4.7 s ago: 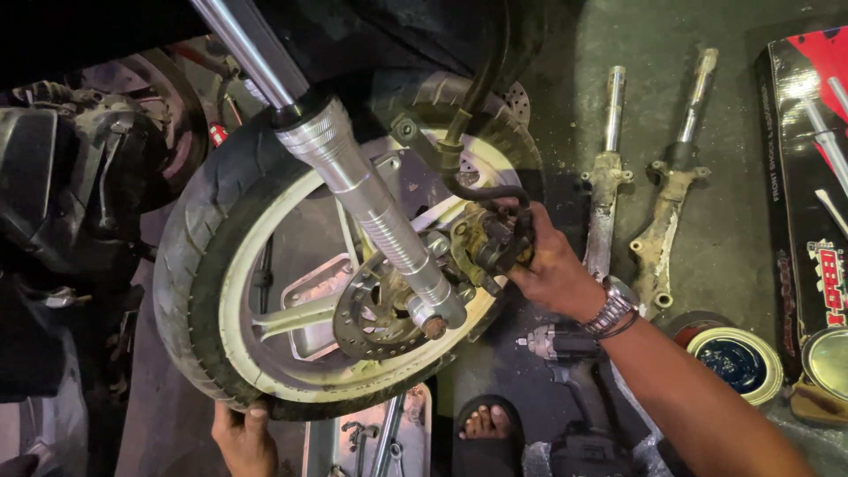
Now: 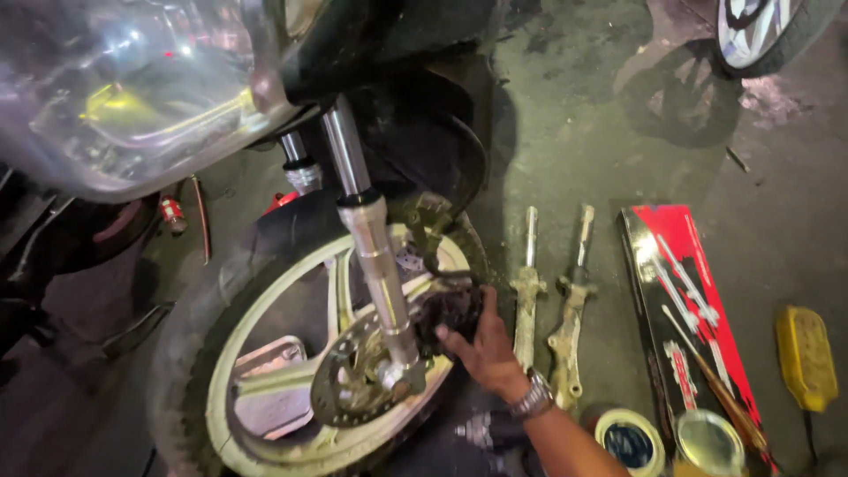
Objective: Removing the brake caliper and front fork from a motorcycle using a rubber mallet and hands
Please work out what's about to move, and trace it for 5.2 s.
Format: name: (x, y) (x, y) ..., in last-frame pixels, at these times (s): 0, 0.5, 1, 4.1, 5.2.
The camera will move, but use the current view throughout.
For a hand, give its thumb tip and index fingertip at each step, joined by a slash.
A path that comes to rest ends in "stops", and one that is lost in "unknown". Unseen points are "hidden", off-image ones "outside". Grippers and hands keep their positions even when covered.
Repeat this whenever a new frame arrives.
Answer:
brake caliper: (448, 311) (450, 308) (457, 312) (432, 304) hidden
right hand: (440, 330)/(481, 286) (434, 321)/(484, 285) (450, 352)/(463, 334) (442, 361)/(446, 347) unknown

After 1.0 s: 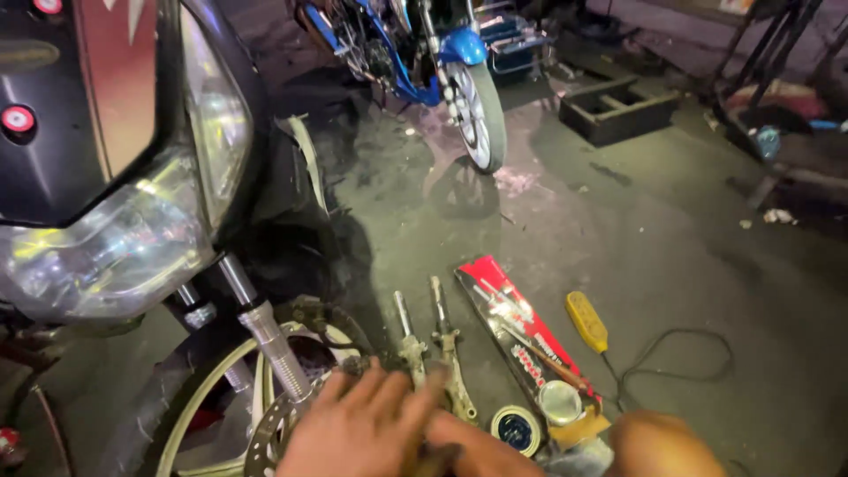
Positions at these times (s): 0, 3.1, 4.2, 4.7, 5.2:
brake caliper: (350, 375) (336, 392) hidden hidden (351, 393)
left hand: (448, 445)/(438, 369) (454, 447)/(442, 386) unknown
right hand: (354, 406)/(361, 391) (360, 436)/(359, 423) unknown

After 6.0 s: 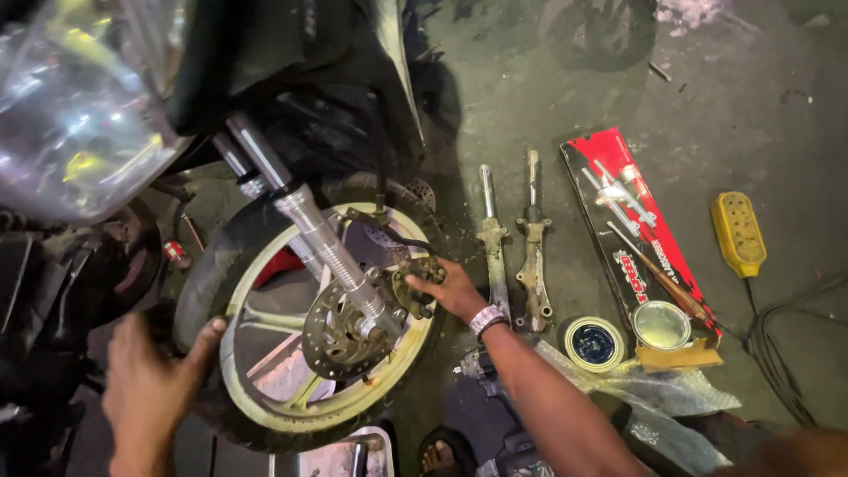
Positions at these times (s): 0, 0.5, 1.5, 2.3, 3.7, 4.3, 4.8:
brake caliper: (416, 284) (413, 280) (409, 278) (402, 271) stops
motorcycle front wheel with white rim: (314, 311) (332, 293) (312, 302) (315, 314) (329, 310) stops
left hand: (217, 327)/(165, 324) (225, 319)/(198, 323) (217, 302)/(192, 277) (209, 307)/(184, 286) (219, 306)/(191, 283) (218, 309)/(189, 283) (216, 310)/(184, 287)
right hand: (409, 283)/(439, 259) (407, 282)/(432, 254) (402, 274)/(432, 250) (392, 272)/(426, 244) (396, 300)/(418, 239) stops

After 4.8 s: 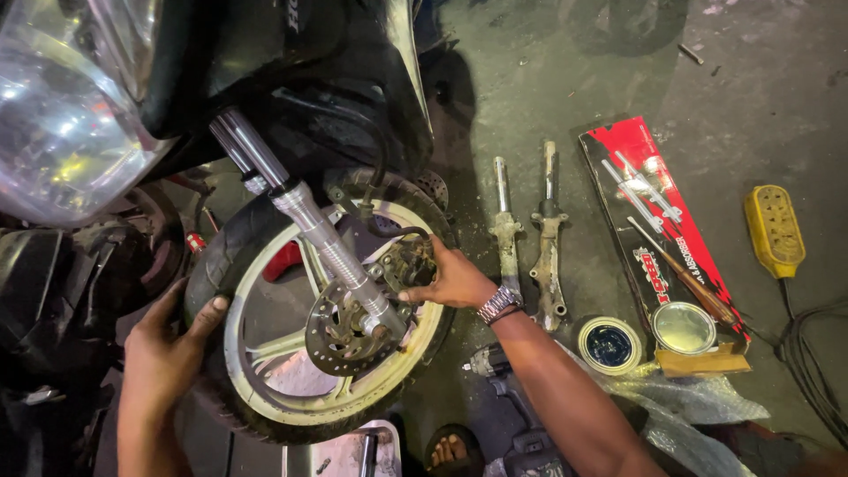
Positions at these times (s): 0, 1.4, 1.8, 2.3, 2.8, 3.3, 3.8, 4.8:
right hand: (401, 299)/(425, 230) (402, 297)/(431, 246) (403, 296)/(427, 257) (404, 296)/(434, 242) (403, 295)/(431, 251) (404, 295)/(433, 242) stops

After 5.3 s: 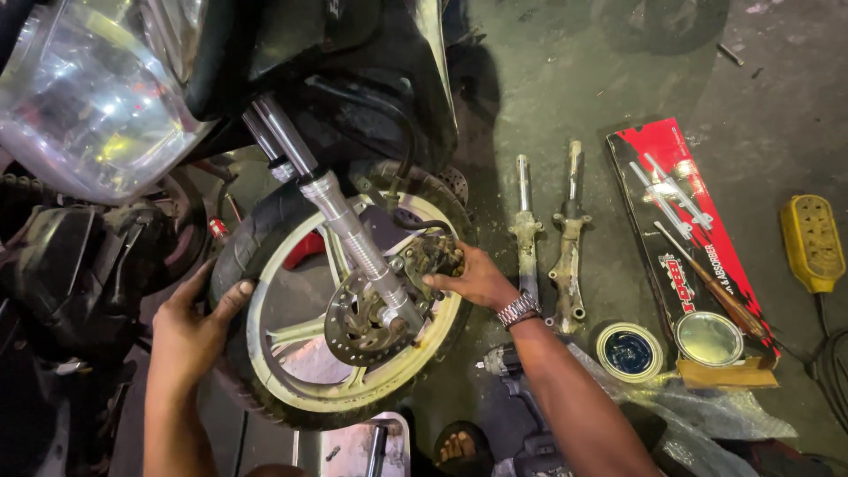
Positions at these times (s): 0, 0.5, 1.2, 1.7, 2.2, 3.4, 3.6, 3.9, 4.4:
left hand: (248, 288)/(222, 259) (249, 284)/(221, 255) (249, 280)/(222, 252) (251, 281)/(220, 253) (250, 282)/(217, 256) (461, 390)/(440, 328) (461, 380)/(441, 312) (459, 369)/(436, 305) (458, 363)/(435, 303)
right hand: (426, 282)/(453, 244) (428, 284)/(451, 270) (428, 285)/(463, 278) (429, 283)/(455, 241) (429, 285)/(449, 262) (428, 282)/(456, 240) (427, 282)/(456, 241) (426, 282)/(450, 247) (427, 282)/(456, 241)

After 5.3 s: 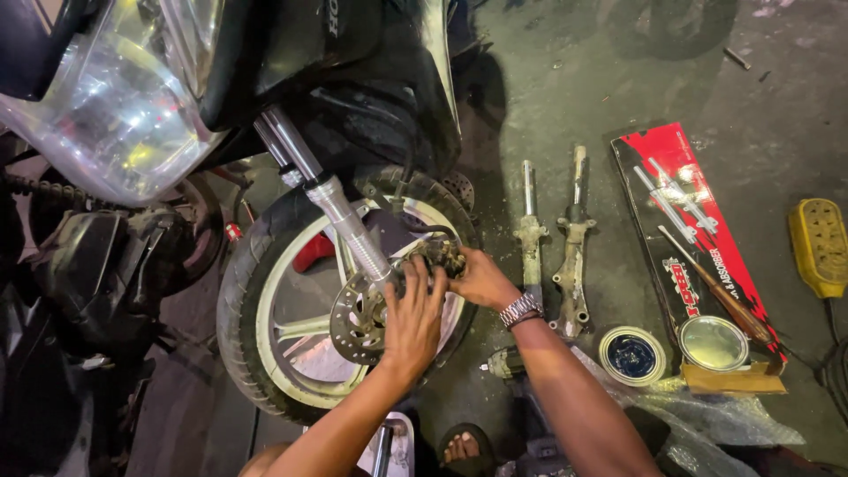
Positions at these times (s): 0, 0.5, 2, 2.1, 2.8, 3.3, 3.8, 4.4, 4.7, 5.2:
left hand: (431, 304)/(436, 273) (436, 306)/(436, 271) (465, 350)/(419, 301) (466, 348)/(419, 300) (466, 341)/(420, 300) (440, 300)/(401, 268) (461, 350)/(425, 302) (456, 338)/(425, 307) (477, 439)/(458, 411) (466, 438)/(456, 396)
right hand: (431, 294)/(443, 276) (435, 291)/(449, 274) (429, 290)/(448, 273) (429, 290)/(448, 272) (420, 283)/(442, 266) (430, 288)/(448, 270) (426, 284)/(444, 264) (430, 284)/(441, 263) (433, 284)/(445, 252) (439, 291)/(443, 253)

